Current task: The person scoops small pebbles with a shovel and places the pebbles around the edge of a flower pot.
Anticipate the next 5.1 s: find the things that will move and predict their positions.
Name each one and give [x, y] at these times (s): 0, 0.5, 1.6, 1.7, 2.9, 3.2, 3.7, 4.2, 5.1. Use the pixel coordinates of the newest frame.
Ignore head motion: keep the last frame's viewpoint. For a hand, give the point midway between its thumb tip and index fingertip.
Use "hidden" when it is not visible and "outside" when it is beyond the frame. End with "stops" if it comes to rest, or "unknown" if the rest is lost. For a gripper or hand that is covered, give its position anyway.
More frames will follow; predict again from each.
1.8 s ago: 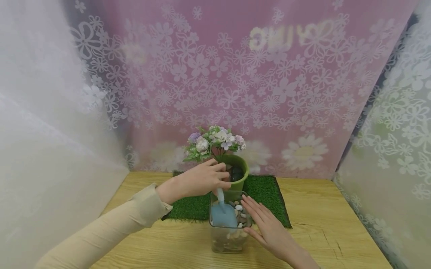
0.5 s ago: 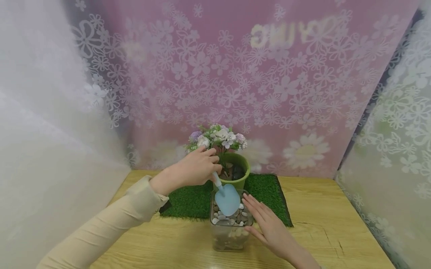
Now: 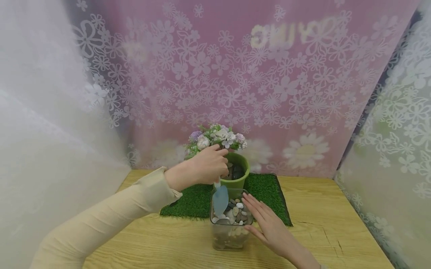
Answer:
light blue toy shovel: [220, 194] [217, 203] [222, 205] [223, 205] [224, 207] [224, 208] [223, 208] [223, 207] [208, 185]
large flat gray pebble: [224, 221] [224, 221] [231, 222] [232, 221] [245, 215] [244, 216] [244, 216] [244, 215] [226, 186]
left hand: [224, 179] [234, 186] [218, 191] [219, 191] [216, 198] [215, 199] [214, 199] [214, 201] [198, 181]

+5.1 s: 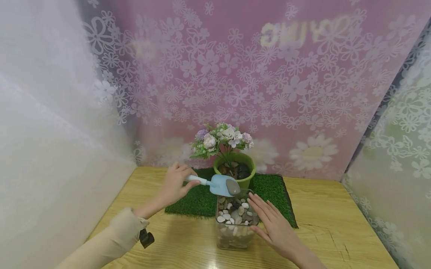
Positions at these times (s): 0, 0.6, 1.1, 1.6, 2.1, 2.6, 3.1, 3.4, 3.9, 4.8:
light blue toy shovel: [214, 184] [214, 168] [214, 167] [213, 165] [223, 167] [225, 168] [220, 163] [216, 166] [223, 185] [232, 202]
large flat gray pebble: [232, 186] [230, 169] [229, 171] [234, 176] hidden hidden hidden hidden hidden hidden
left hand: [204, 180] [205, 167] [207, 164] [207, 161] [216, 159] [221, 162] [212, 159] [206, 161] [215, 174] [229, 190]

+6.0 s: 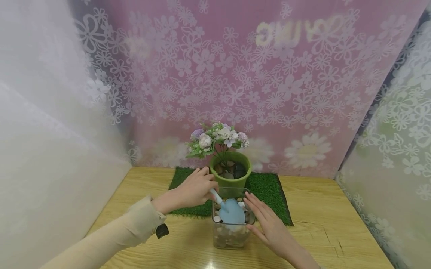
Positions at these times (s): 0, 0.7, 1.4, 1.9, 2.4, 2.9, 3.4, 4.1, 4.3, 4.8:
light blue toy shovel: [227, 206] [229, 206] [227, 207] [227, 207] [224, 205] [212, 198] [205, 182] [206, 167] [207, 166] [211, 162]
pair of small beige pebbles: hidden hidden [247, 215] [248, 215] [245, 210] [233, 200] [224, 182] [222, 166] [222, 167] [231, 171]
left hand: [222, 196] [223, 197] [218, 199] [218, 199] [213, 199] [201, 194] [193, 180] [198, 164] [200, 162] [206, 160]

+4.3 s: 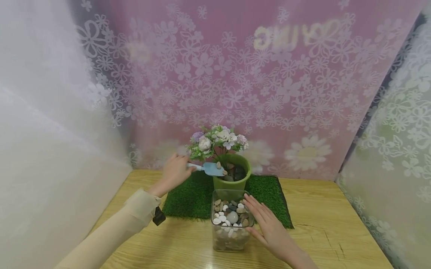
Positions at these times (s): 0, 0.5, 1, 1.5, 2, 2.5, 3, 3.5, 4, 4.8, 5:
light blue toy shovel: [207, 168] [210, 164] [209, 167] [211, 174] [223, 199] [230, 207] [229, 208] [227, 210] [226, 209] [214, 201] [215, 201]
pair of small beige pebbles: [222, 169] [230, 173] stops
rough brown pebble: hidden hidden hidden hidden hidden hidden hidden hidden [243, 218] [231, 205] [232, 204]
left hand: [200, 165] [205, 162] [200, 164] [201, 169] [214, 188] [228, 192] [223, 196] [219, 201] [217, 202] [203, 197] [203, 197]

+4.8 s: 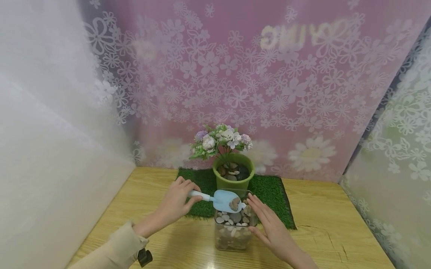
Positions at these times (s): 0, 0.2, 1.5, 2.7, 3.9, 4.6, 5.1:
light blue toy shovel: [218, 200] [218, 199] [220, 198] [210, 165] [219, 187] [232, 204] [230, 205]
rough brown pebble: [234, 204] [235, 203] [238, 201] [221, 169] hidden hidden hidden
left hand: [206, 195] [207, 195] [202, 195] [201, 162] [204, 179] [226, 190] [221, 193]

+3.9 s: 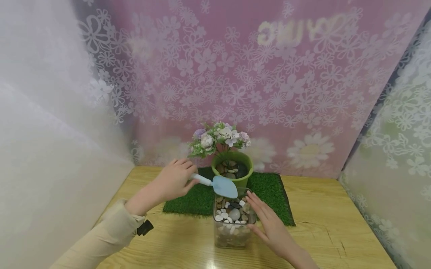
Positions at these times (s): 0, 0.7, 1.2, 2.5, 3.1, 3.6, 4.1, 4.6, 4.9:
light blue toy shovel: [218, 185] [230, 202] [229, 204] [220, 200] [209, 189] [208, 177] [209, 167] stops
oblong tan pebble: hidden hidden hidden [241, 204] [229, 190] [226, 175] [225, 166] [221, 170] hidden
left hand: [203, 178] [224, 188] [220, 191] [205, 193] [193, 186] [192, 177] [196, 165] [199, 161] [201, 160]

